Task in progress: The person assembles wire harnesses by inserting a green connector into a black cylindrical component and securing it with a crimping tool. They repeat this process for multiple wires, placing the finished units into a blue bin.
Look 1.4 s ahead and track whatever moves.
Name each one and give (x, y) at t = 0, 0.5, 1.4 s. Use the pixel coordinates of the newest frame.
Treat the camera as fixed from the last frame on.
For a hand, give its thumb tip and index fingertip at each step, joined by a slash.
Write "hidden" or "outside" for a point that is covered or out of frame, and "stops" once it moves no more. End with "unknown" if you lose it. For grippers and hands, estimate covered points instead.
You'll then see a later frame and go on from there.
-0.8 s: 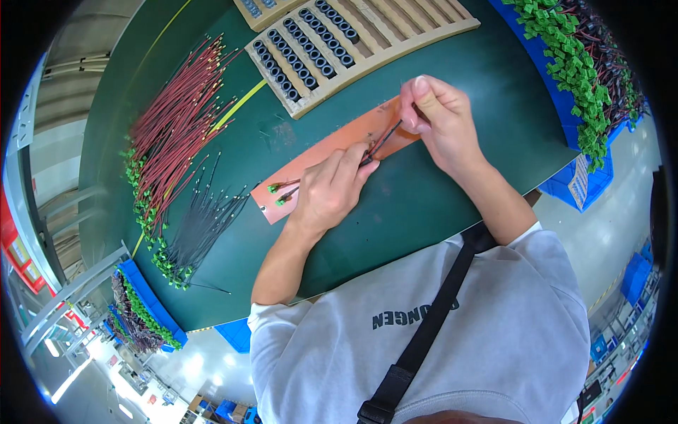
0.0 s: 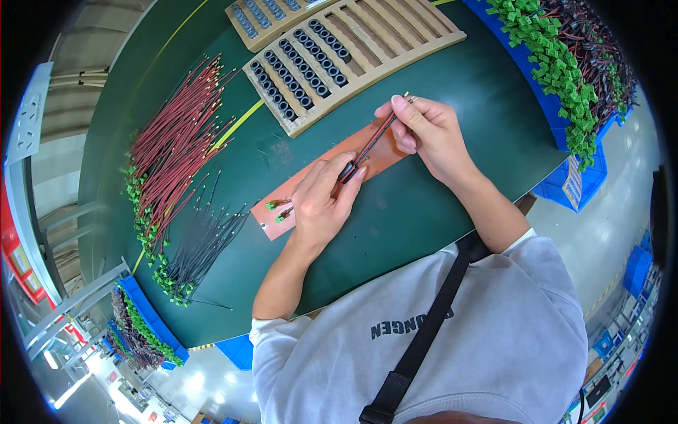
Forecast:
red and black wires with green connectors: (360, 157) (360, 152) (340, 171)
black cylindrical sleeve: (347, 172) (347, 162) (324, 176)
left hand: (361, 168)/(351, 151) (346, 168)/(349, 153) (323, 179)/(312, 185)
right hand: (397, 100)/(380, 118) (398, 108)/(381, 121) (351, 170)/(337, 165)

